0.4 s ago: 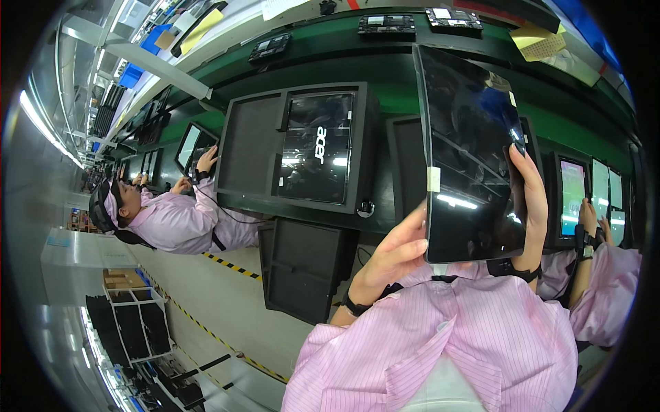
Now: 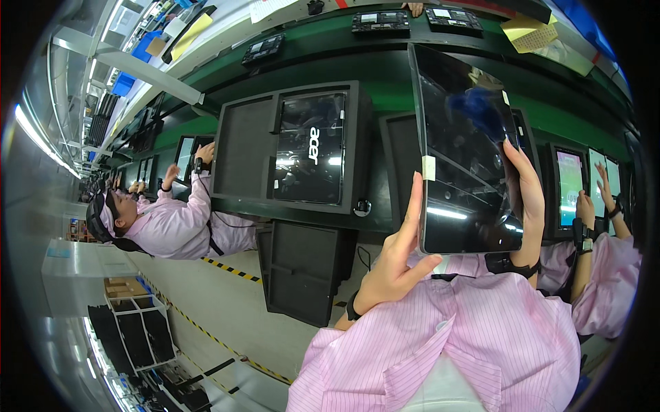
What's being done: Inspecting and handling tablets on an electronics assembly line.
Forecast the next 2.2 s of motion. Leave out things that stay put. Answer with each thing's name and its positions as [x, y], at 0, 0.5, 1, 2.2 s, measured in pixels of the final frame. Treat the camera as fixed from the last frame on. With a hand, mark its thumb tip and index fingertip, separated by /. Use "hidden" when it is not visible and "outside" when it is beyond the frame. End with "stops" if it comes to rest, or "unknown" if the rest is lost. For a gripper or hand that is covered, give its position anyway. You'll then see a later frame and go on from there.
black tablet with protective film: [469, 152] [469, 160] [475, 164] [427, 172]
left hand: [442, 257]/[408, 177] [450, 263]/[414, 192] [444, 301]/[404, 210] [392, 213]/[395, 190]
right hand: [510, 146]/[499, 135] [508, 147]/[498, 139] [527, 152]/[517, 138] [485, 196]/[499, 166]

